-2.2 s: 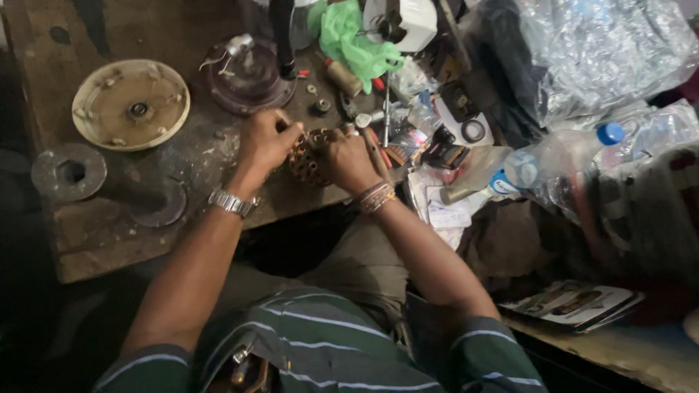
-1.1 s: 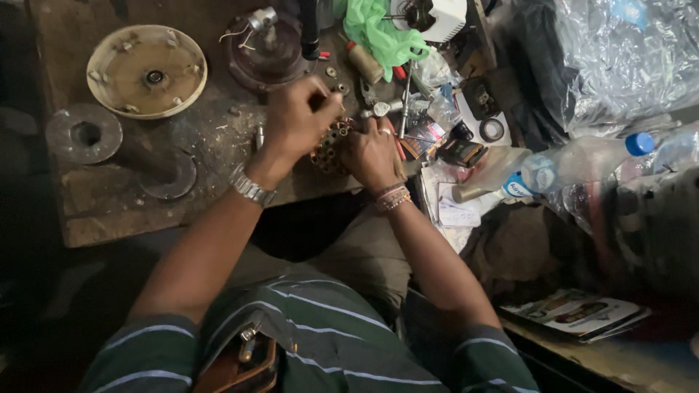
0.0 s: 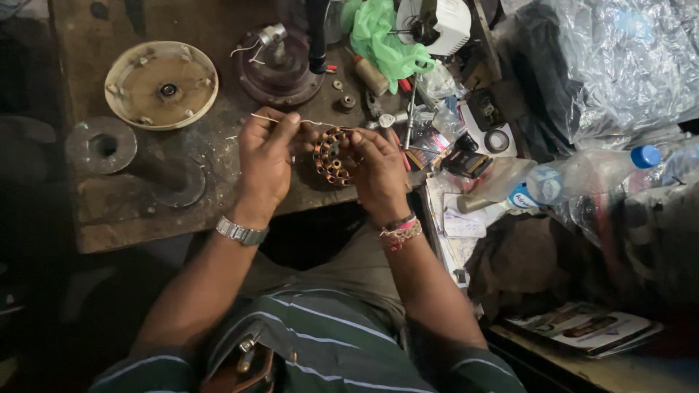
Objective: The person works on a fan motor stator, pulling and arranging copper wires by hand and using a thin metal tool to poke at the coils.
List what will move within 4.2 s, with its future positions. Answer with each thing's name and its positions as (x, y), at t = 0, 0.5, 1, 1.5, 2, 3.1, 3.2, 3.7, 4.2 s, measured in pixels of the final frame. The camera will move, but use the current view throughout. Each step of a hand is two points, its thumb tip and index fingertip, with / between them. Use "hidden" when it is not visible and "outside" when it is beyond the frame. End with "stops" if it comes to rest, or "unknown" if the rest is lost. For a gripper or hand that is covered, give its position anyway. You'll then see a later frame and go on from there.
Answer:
thin pale piece of wire: (295, 120) (299, 127) (299, 118) (300, 115) (291, 110) (329, 113) (330, 114) (336, 120) (342, 129)
left hand: (294, 117)/(292, 122) (298, 123)/(297, 123) (299, 112)/(300, 117) (297, 109)/(294, 112) (291, 104)/(286, 109) (341, 113)/(331, 118) (343, 114)/(332, 118) (346, 126)/(334, 122) (348, 138)/(338, 132)
right hand: (360, 137)/(354, 133) (362, 134)/(357, 130) (354, 138)/(346, 138) (366, 130)/(356, 128) (350, 137)/(352, 125) (372, 173)/(375, 161) (368, 174)/(371, 164) (359, 186)/(361, 166) (359, 173)/(364, 168)

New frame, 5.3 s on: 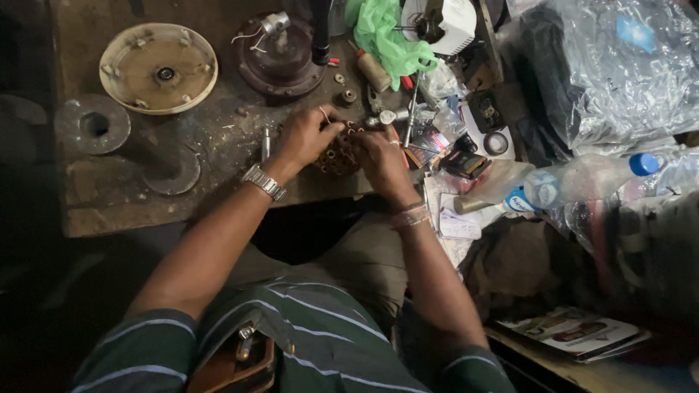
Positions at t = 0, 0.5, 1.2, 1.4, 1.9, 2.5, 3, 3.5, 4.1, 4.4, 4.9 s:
thin pale piece of wire: (329, 119) (329, 118) (330, 118) (329, 118) (331, 118) (331, 118) (329, 116) (343, 125) (337, 148) hidden hidden
left hand: (342, 126)/(339, 118) (343, 124)/(337, 118) (344, 124)/(338, 120) (344, 123)/(337, 120) (346, 123)/(336, 114) (343, 127)/(337, 123) (345, 123)/(342, 117) (354, 134)/(344, 128) (342, 158)/(337, 155) (340, 159)/(335, 156) (345, 149)/(336, 146)
right hand: (355, 150)/(352, 136) (348, 147)/(349, 142) (346, 156)/(348, 146) (343, 154)/(342, 145) (353, 147)/(354, 143) (351, 147)/(350, 143) (348, 142)/(350, 140) (346, 149)/(351, 135) (347, 163)/(347, 153) (347, 167)/(350, 158) (352, 166)/(355, 159)

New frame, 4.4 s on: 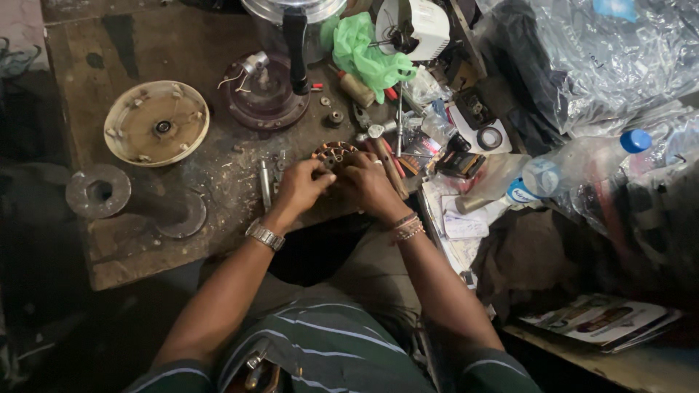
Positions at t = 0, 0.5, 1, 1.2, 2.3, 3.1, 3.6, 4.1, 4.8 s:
left hand: (332, 177)/(327, 175) (335, 168)/(326, 166) (335, 165)/(331, 160) (338, 167)/(334, 167) (342, 161)/(332, 143) (331, 142)/(325, 131) stops
right hand: (338, 185)/(340, 176) (344, 183)/(346, 176) (345, 179)/(347, 173) (345, 181)/(349, 176) (348, 182)/(356, 173) (352, 155)/(354, 150) (343, 162)/(350, 149) (353, 170)/(356, 154) (353, 163)/(351, 153)

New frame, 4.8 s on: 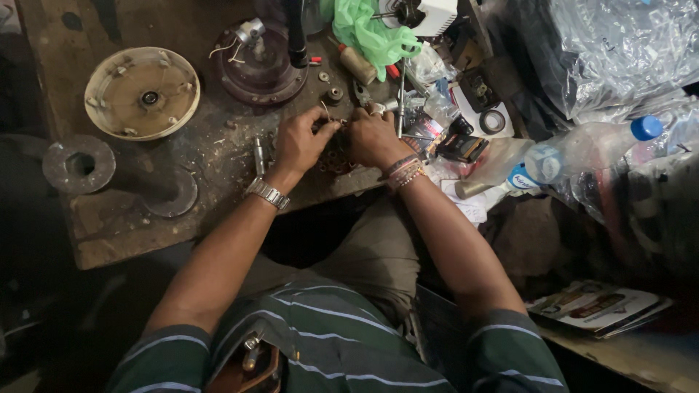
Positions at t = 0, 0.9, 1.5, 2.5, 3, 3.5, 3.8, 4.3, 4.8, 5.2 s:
thin pale piece of wire: (329, 116) (328, 116) (328, 114) (333, 114) (342, 124) (347, 122) (344, 123) hidden hidden hidden
right hand: (355, 147)/(353, 137) (353, 148)/(350, 137) (349, 148)/(349, 141) (348, 129)/(346, 120) (351, 142)/(350, 129) (345, 144)/(351, 131) (350, 146)/(348, 129) (345, 147)/(350, 137) stops

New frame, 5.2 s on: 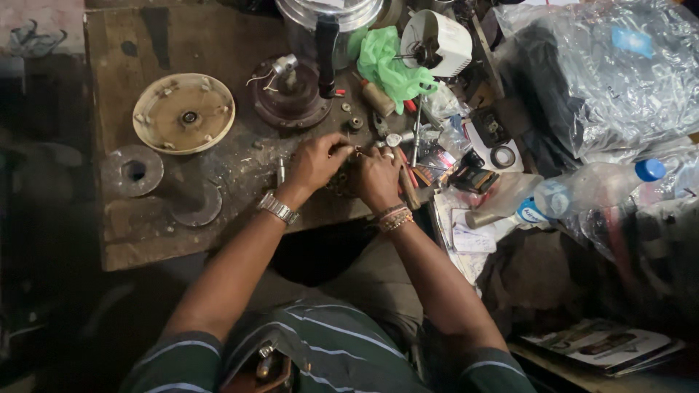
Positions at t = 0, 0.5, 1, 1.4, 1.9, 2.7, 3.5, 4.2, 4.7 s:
left hand: (352, 147)/(350, 139) (345, 139)/(335, 138) (343, 147)/(336, 143) (346, 143)/(337, 139) (347, 148)/(341, 141) (344, 150)/(340, 137) stops

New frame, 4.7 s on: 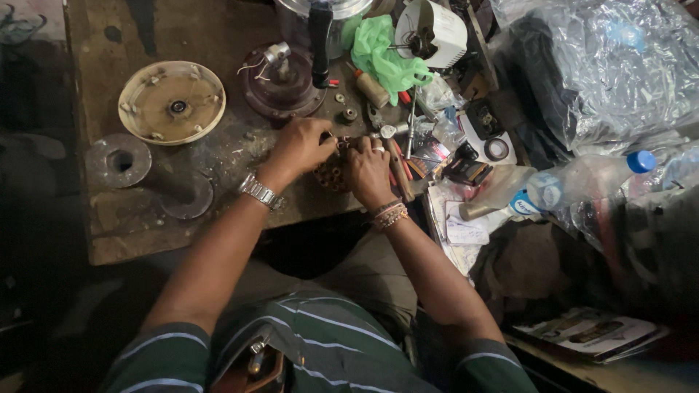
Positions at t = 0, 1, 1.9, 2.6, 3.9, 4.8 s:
left hand: (336, 140)/(328, 129) (332, 144)/(329, 135) (332, 138)/(321, 136) (329, 137)/(325, 144) (335, 139)/(327, 135) (335, 142)/(332, 131)

